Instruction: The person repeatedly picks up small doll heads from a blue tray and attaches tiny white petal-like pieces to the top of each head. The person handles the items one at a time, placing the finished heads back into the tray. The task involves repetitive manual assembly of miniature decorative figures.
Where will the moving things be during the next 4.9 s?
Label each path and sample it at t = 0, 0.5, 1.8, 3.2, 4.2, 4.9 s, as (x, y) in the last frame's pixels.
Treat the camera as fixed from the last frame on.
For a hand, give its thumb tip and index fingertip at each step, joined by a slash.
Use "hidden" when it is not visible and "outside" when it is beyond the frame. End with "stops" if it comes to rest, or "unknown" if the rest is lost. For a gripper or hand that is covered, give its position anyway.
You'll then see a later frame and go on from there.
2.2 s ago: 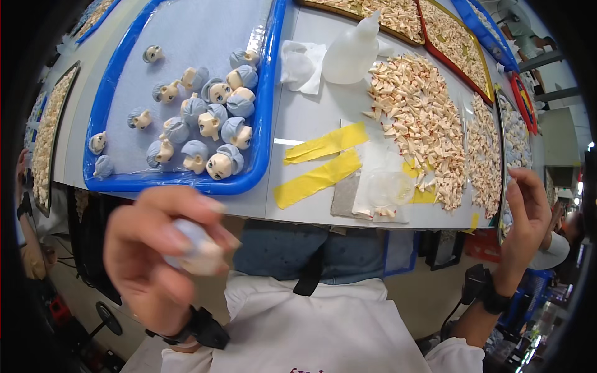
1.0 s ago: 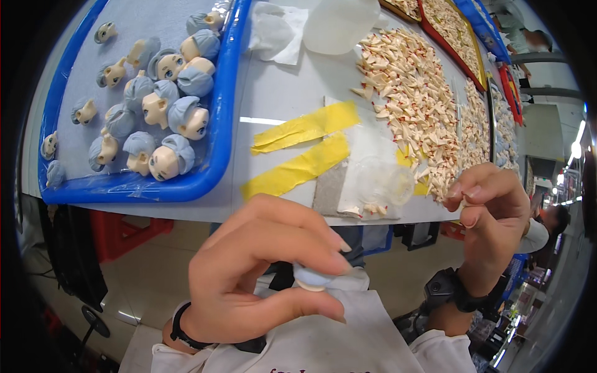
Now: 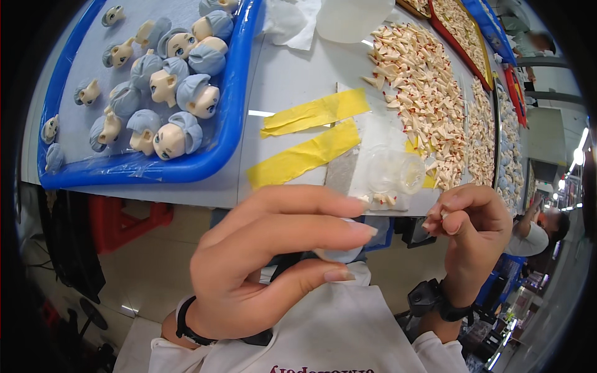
blue-haired doll head: (338, 248) (330, 262) (350, 240) (315, 234) (327, 270) (357, 252)
tiny cream red-tipped piece: (444, 215) (453, 236) (413, 169) (329, 244) hidden (330, 255)
tiny cream red-tipped piece: hidden hidden hidden (445, 134) (440, 177) (435, 184)
left hand: (340, 273)/(342, 237) (350, 299)/(349, 246) (359, 291)/(353, 219) (349, 290)/(311, 197) (339, 310)/(341, 259) (383, 298)/(348, 199)
right hand: (441, 211)/(452, 198) (435, 246)/(455, 222) (427, 161)/(446, 155) (457, 140)/(458, 130) (445, 180)/(457, 174) (443, 190)/(462, 183)

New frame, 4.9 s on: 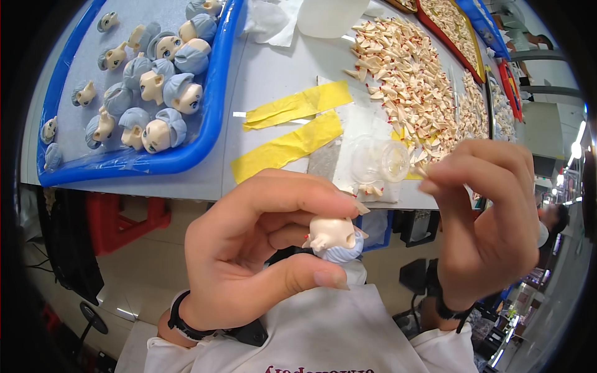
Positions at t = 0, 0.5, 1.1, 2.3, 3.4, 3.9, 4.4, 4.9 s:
blue-haired doll head: (335, 238) (337, 247) (358, 259) (506, 185) hidden hidden hidden hidden
blue-haired doll head: hidden hidden hidden hidden (137, 82) (121, 107) (63, 121) (301, 266)
tiny cream red-tipped piece: (308, 242) (312, 254) hidden hidden hidden hidden hidden hidden
tiny cream red-tipped piece: (420, 172) (359, 247) (375, 264) hidden hidden hidden hidden hidden
left hand: (363, 286)/(327, 187) (350, 311)/(329, 218) (349, 266)/(369, 238) (120, 176)/(98, 122) (140, 113)/(138, 73) (120, 129)/(114, 99) (83, 142)/(60, 118) (307, 292)/(310, 253)
right hand: (429, 178)/(448, 168) (377, 244)/(389, 242) (381, 263)/(407, 252) (506, 185)/(507, 173) (499, 146)/(497, 142) (509, 169)/(505, 158) (496, 183)/(496, 176) (465, 212)/(466, 201)

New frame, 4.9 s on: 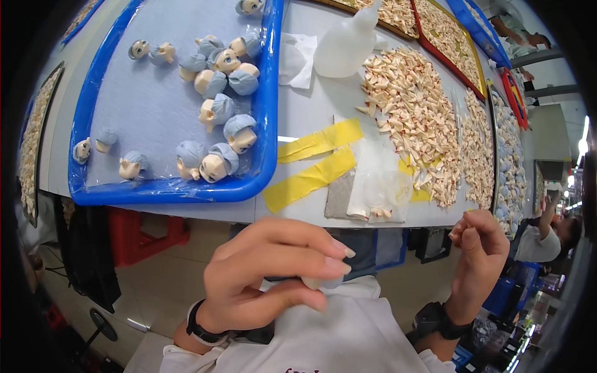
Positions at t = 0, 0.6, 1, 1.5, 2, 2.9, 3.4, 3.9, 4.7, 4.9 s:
blue-haired doll head: (323, 276) (340, 259) (341, 258) (364, 269) (337, 251) (330, 240) (320, 243) (335, 255) (339, 267) (340, 260)
tiny cream red-tipped piece: (464, 222) (440, 179) (401, 188) (381, 280) (353, 253) (334, 241) (322, 243) (319, 252) (319, 263) (320, 254)
tiny cream red-tipped piece: hidden hidden hidden hidden hidden (463, 144) (466, 154) (474, 174) (471, 168) (453, 168)
left hand: (327, 298)/(331, 264) (345, 294)/(346, 253) (353, 304)/(345, 248) (368, 297)/(364, 249) (351, 266)/(347, 230) (343, 260)/(338, 218) (348, 264)/(329, 220) (360, 291)/(341, 237) (351, 298)/(345, 254) (356, 294)/(344, 246)
right hand: (468, 227)/(469, 217) (444, 181)/(454, 167) (414, 190)/(424, 177) (377, 281)/(400, 269) (464, 191)/(471, 176) (472, 150)/(471, 141) (472, 165)/(472, 153) (479, 176)/(475, 167) (465, 175)/(478, 164) (457, 175)/(467, 166)

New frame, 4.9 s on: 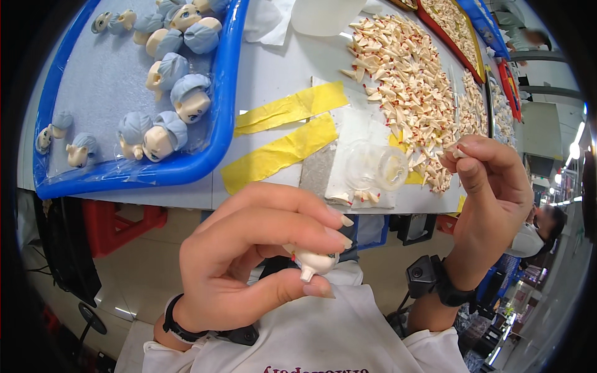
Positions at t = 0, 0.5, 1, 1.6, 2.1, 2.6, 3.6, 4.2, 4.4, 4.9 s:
blue-haired doll head: (315, 258) (315, 252) (334, 260) (336, 271) (348, 279) (354, 284) (373, 278) (506, 194) (512, 183) hidden
tiny cream red-tipped piece: (290, 250) (288, 246) (303, 260) hidden hidden hidden (354, 279) hidden hidden hidden
tiny cream red-tipped piece: (454, 149) (398, 176) (375, 262) (354, 280) (365, 292) (370, 296) (392, 272) hidden hidden hidden
left hand: (336, 299)/(321, 241) (335, 292)/(318, 231) (358, 315)/(329, 217) (348, 302)/(323, 246) (339, 283)/(346, 263) (351, 281)/(359, 280) (366, 328)/(314, 224) (58, 148)/(59, 105) (80, 81)/(88, 33) (91, 120)/(101, 74)
right hand: (459, 159)/(470, 149) (420, 180)/(429, 171) (380, 260)/(404, 252) (353, 274)/(378, 279) (350, 309)/(398, 284) (375, 275)/(396, 290) (358, 323)/(395, 248) (505, 195)/(508, 183) (510, 190)/(514, 175) (479, 165)/(482, 156)

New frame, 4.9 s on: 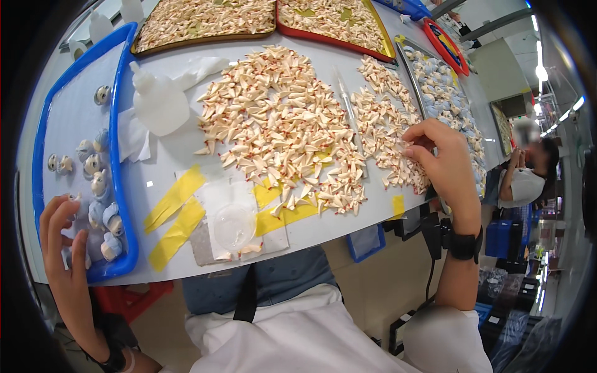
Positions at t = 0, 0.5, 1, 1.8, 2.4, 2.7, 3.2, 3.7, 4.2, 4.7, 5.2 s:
blue-haired doll head: hidden (83, 215) (63, 273) (181, 316) (213, 311) (215, 308) (234, 312) (249, 322) (258, 321) (206, 297) (216, 289)
tiny cream red-tipped piece: (407, 146) hidden hidden (251, 220) (274, 243) (274, 311) (259, 337) (258, 330) (266, 324) (216, 302) (225, 295)
left hand: (76, 236)/(70, 206) (93, 226)/(79, 204) (80, 287)/(50, 246) (202, 345)/(176, 302) (226, 337)/(204, 298) (231, 343)/(212, 287) (254, 345)/(235, 302) (258, 333)/(233, 310) (264, 326)/(248, 308) (249, 326)/(195, 281) (248, 318)/(210, 271)
right hand: (412, 151)/(413, 140) (432, 131)/(429, 123) (449, 136)/(448, 132) (272, 218)/(263, 204) (271, 254)/(287, 226) (261, 330)/(302, 291) (257, 355)/(279, 330) (258, 329)/(268, 321) (277, 303)/(271, 318) (353, 165)/(338, 141) (338, 144)/(337, 136)

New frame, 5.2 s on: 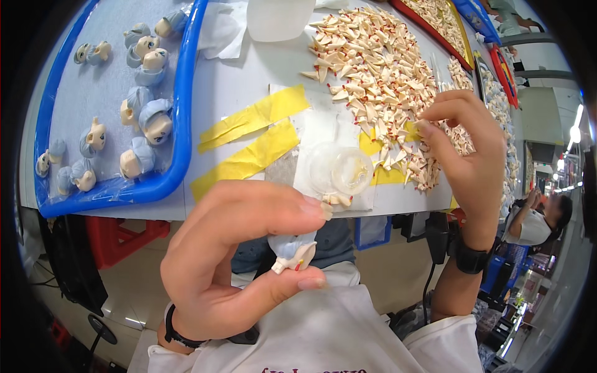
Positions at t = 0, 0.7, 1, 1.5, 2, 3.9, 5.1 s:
blue-haired doll head: (292, 246) (279, 272) (275, 275) (277, 266) (264, 270) (409, 243) hidden
tiny cream red-tipped piece: (303, 256) (259, 271) (255, 272) (261, 269) hidden (398, 259) hidden
tiny cream red-tipped piece: (419, 124) (460, 120) (464, 112) (483, 124) (468, 153) (425, 230) hidden
left hand: (319, 289)/(298, 221) (322, 309)/(284, 258) (321, 314)/(279, 256) (308, 298)/(289, 254) (295, 320)/(274, 267) (331, 277)/(337, 251) (132, 141)/(133, 94)
right hand: (436, 124)/(441, 117) (471, 127)/(469, 117) (473, 121)/(472, 107) (491, 124)/(485, 114) (471, 162)/(482, 152) (430, 256)/(439, 198) (492, 147)/(494, 141)

